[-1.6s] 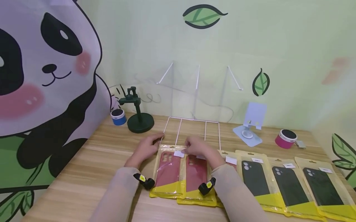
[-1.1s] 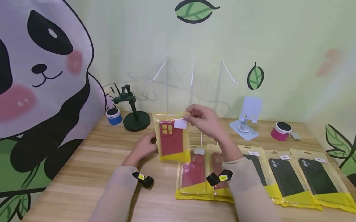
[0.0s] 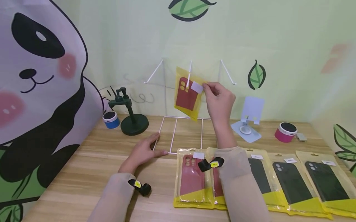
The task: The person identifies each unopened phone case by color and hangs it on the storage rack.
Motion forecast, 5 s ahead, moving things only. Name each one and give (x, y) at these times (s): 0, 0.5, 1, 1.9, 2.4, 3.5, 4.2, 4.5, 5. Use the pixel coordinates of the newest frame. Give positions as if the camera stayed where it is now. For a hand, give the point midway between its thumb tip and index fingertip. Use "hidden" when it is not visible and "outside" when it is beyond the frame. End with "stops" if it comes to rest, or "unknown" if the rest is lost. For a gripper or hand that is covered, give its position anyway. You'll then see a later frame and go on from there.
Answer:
red phone case in yellow pouch: (192, 176) (192, 176) (192, 176) (189, 177) (188, 180) (187, 179) (178, 135) (179, 118) (190, 115)
right hand: (200, 86) (203, 85) (195, 143) (197, 151) (198, 152) (194, 145) (189, 109) (193, 86) (200, 87)

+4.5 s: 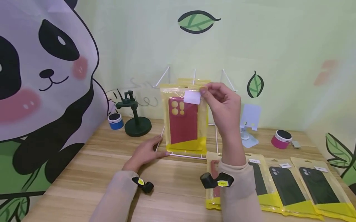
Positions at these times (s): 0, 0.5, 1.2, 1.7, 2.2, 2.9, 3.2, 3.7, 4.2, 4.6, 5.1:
red phone case in yellow pouch: (184, 120) (193, 118) (194, 104) stops
red phone case in yellow pouch: (215, 179) (215, 179) (215, 179) (215, 179) (215, 179) (225, 181) stops
right hand: (199, 91) (205, 93) (205, 93) (210, 90) (206, 124) (220, 157) stops

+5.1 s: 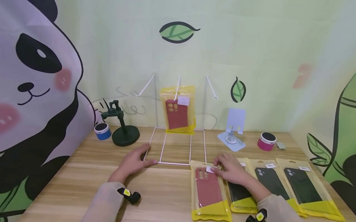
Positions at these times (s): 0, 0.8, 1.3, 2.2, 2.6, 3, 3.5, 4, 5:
red phone case in yellow pouch: (209, 189) (210, 184) (209, 172) (218, 121) (217, 121) (212, 110) (212, 111) stops
right hand: (208, 163) (210, 155) (213, 144) (225, 97) (222, 96) (221, 96) (221, 96) (221, 96) (231, 155)

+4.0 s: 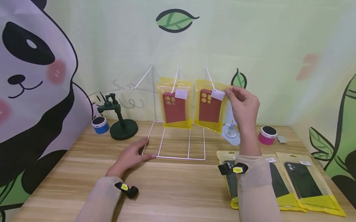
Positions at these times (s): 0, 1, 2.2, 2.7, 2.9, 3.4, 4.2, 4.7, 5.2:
black phone case in yellow pouch: (231, 179) (231, 179) (239, 181) (238, 181) (238, 180) (238, 180) (236, 177) (195, 156) (145, 122)
right hand: (221, 90) (231, 150) (233, 153) (233, 153) (233, 153) (233, 153) (231, 147) (200, 132) (147, 97)

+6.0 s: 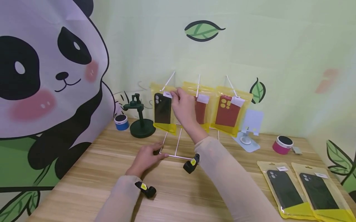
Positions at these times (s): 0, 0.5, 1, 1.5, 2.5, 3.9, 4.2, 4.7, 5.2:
black phone case in yellow pouch: (163, 109) (169, 104) (177, 102) (177, 102) (177, 102) (177, 102) (177, 102) (177, 102) hidden
black phone case in yellow pouch: (285, 189) (285, 189) (285, 189) (285, 189) (285, 193) (210, 142) (181, 127) (172, 115) (169, 108)
right hand: (170, 94) (176, 95) (197, 136) (263, 153) (267, 162) (205, 119) (178, 103) (172, 93) (176, 93)

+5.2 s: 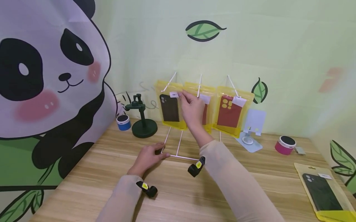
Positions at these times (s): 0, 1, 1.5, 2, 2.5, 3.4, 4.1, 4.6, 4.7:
black phone case in yellow pouch: (323, 194) (323, 194) (323, 194) (320, 189) (308, 188) (281, 178) (213, 139) (172, 116) (172, 117)
right hand: (177, 93) (200, 116) (256, 134) (302, 166) (282, 166) (262, 153) (205, 125) (174, 102) (173, 102)

